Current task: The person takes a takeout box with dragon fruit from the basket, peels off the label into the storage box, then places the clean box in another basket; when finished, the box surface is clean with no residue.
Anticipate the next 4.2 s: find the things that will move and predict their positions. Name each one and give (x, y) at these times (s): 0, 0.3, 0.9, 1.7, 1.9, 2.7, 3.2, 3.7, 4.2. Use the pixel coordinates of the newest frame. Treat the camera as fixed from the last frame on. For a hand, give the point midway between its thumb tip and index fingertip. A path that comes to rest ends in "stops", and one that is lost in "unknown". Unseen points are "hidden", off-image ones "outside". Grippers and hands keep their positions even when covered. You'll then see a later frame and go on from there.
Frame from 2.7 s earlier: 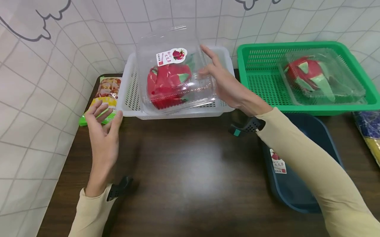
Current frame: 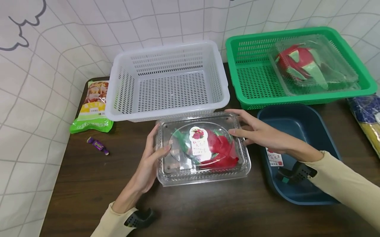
white dragon fruit label sticker: (200, 144) (200, 140) (198, 134) stops
left hand: (164, 134) (165, 131) (164, 128) (168, 134) (181, 141) (185, 144) stops
right hand: (226, 123) (226, 120) (225, 117) (223, 119) (224, 118) (231, 123) (196, 129) (193, 133) (193, 134)

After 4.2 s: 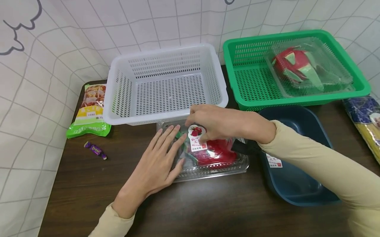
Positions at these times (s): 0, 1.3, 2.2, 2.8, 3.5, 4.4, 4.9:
white dragon fruit label sticker: (197, 138) (197, 139) (197, 140) (198, 142) (229, 147) (295, 148) (292, 148)
right hand: (192, 136) (189, 130) (193, 137) (190, 140) (230, 142) (286, 144) (282, 143)

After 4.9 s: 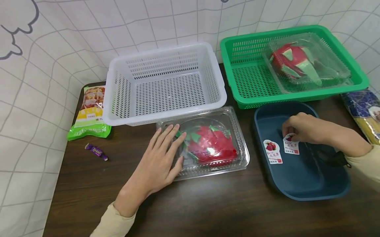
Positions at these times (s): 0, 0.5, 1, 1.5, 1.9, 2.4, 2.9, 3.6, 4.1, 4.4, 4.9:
clear takeout box with dragon fruit: (204, 143) (203, 143) (203, 143) (204, 144) (204, 143) (202, 147) (206, 150) (211, 157) (205, 163) (206, 169) (208, 171)
right hand: (282, 139) (281, 133) (265, 132) (231, 123) (228, 123) (231, 131) (228, 125) (222, 129) (223, 131) (223, 134) (216, 132)

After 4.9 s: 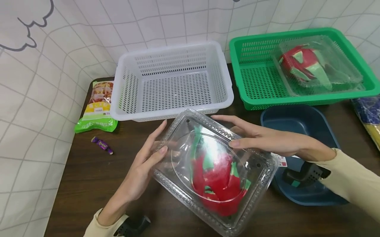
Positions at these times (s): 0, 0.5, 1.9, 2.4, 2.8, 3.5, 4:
clear takeout box with dragon fruit: (213, 170) (207, 171) (213, 137) (226, 124) (264, 86) (309, 46) hidden
left hand: (167, 134) (167, 123) (168, 129) (180, 113) (206, 116) (250, 99) unknown
right hand: (222, 132) (219, 133) (238, 110) (251, 95) (294, 64) (342, 29) unknown

